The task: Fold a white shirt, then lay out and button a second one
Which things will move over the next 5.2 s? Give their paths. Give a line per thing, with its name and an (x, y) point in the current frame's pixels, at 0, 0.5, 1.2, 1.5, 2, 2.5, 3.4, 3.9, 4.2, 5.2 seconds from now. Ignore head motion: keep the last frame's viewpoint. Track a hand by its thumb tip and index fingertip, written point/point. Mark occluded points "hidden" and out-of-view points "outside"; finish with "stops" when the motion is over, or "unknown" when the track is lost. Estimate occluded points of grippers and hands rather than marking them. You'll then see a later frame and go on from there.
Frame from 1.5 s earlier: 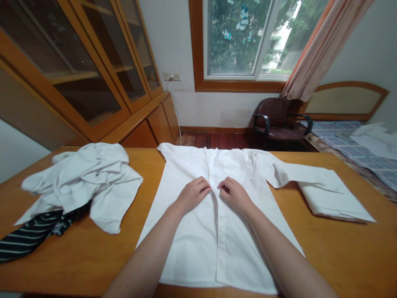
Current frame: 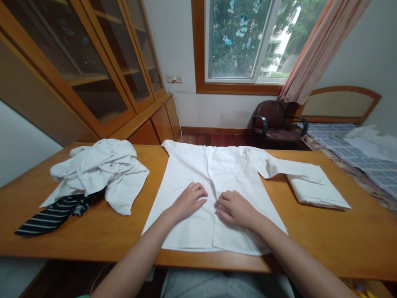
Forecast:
left hand: (205, 200)/(207, 198) (214, 204)/(215, 204) (205, 205)/(208, 207) (206, 205)/(210, 207) (212, 207)/(214, 207) (210, 220)/(209, 218) (207, 230)/(208, 234) (206, 206)/(211, 207) (212, 207)/(215, 205) (212, 206)/(211, 208)
right hand: (219, 212)/(217, 208) (224, 221)/(223, 214) (224, 226)/(218, 223) (228, 229)/(224, 231) (217, 230)/(220, 232) (225, 214)/(222, 214) (226, 211)/(220, 207) (218, 211)/(216, 206) (221, 207)/(218, 208) (220, 205)/(219, 209)

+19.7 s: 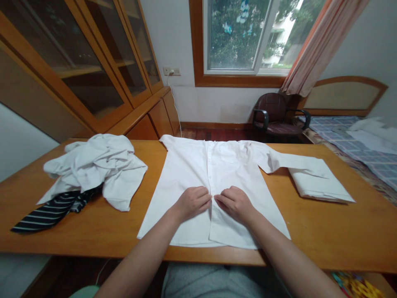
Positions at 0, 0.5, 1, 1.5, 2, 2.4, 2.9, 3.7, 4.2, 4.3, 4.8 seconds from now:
white button-up shirt: (212, 186) (211, 186) (211, 186) (211, 186) (212, 186) (212, 187) (212, 186) (212, 186) (211, 186) (211, 185) (209, 178)
left hand: (211, 200)/(209, 203) (211, 200)/(208, 203) (210, 200)/(207, 203) (210, 201)/(209, 202) (210, 201)/(212, 201) (210, 201)/(212, 200) (210, 201)/(212, 200) (206, 195)/(210, 193) (194, 186)/(194, 176) (193, 185)/(193, 175) (192, 179)/(194, 173)
right hand: (218, 200)/(216, 199) (218, 200)/(216, 198) (219, 200)/(216, 198) (219, 199)/(217, 199) (218, 199)/(217, 199) (217, 200)/(216, 199) (217, 200)/(214, 199) (220, 194)/(215, 192) (229, 188)/(228, 177) (228, 187)/(227, 176) (231, 180)/(228, 175)

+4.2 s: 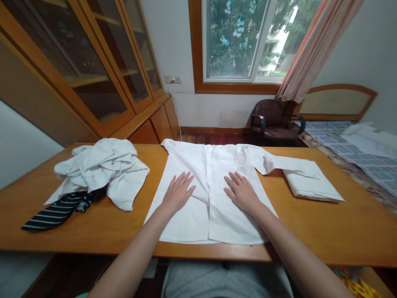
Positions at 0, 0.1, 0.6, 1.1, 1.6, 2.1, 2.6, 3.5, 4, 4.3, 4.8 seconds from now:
white button-up shirt: (210, 187) (210, 186) (208, 179) (208, 180) (207, 181) (206, 183) (206, 184) (205, 200) (205, 201) (205, 203) (204, 209)
left hand: (194, 187)/(194, 177) (193, 186)/(193, 177) (192, 180)/(193, 175) (199, 225)/(198, 220) (190, 224)/(191, 229) (190, 221)/(191, 224) (180, 190)/(181, 179) (163, 218)/(165, 215) (188, 182)/(188, 174) (190, 184)/(190, 174) (187, 200)/(188, 187)
right hand: (226, 189)/(225, 178) (226, 188)/(225, 177) (228, 181)/(226, 177) (221, 230)/(222, 223) (223, 225)/(223, 230) (223, 219)/(222, 223) (239, 192)/(237, 181) (247, 208)/(248, 212) (222, 175)/(222, 167) (223, 179)/(223, 171) (225, 192)/(223, 182)

